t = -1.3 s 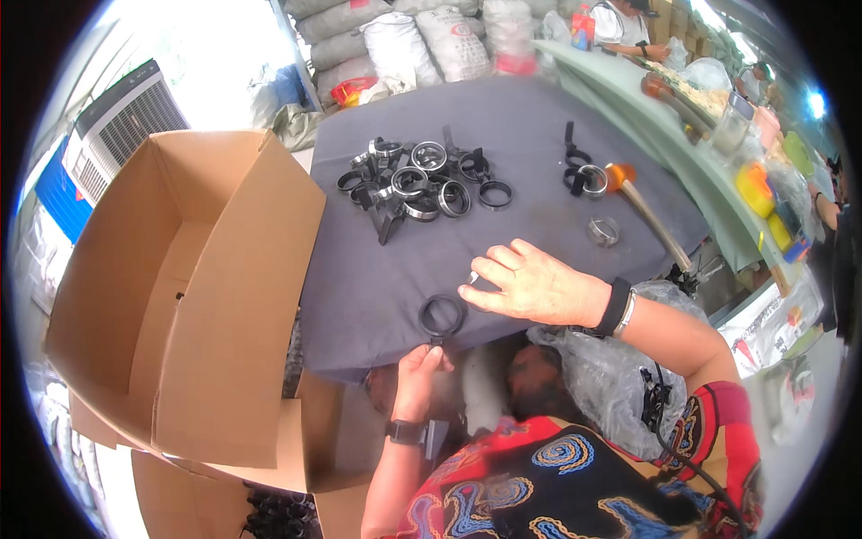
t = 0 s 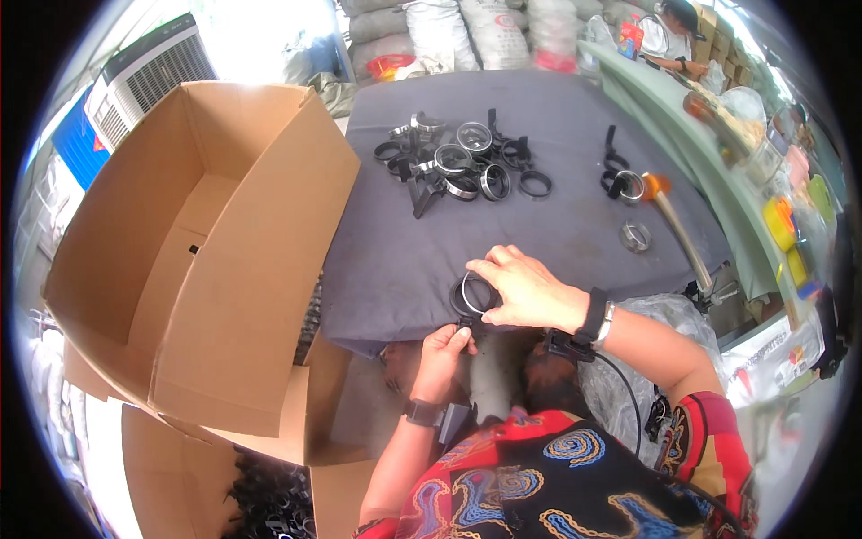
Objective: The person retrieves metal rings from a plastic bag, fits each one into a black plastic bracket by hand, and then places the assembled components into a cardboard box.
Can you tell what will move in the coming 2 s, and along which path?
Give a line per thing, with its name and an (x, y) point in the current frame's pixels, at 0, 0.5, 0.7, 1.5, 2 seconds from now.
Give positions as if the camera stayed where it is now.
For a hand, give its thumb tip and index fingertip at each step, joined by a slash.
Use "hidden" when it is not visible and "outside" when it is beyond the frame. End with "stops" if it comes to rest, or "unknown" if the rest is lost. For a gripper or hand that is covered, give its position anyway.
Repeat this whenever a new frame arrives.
black plastic ring bracket: (469, 303) (464, 303) (459, 301) (456, 311) (520, 197)
shiny metal ring: (480, 291) (465, 296) (459, 294) (458, 305) (517, 202)
left hand: (467, 330)/(473, 342) (467, 331)/(474, 343) (466, 333)/(473, 343) (443, 316)/(453, 326) (453, 277)/(449, 272)
right hand: (492, 314)/(474, 263) (474, 323)/(459, 279) (451, 317)/(455, 277) (463, 321)/(441, 288) (506, 193)/(518, 178)

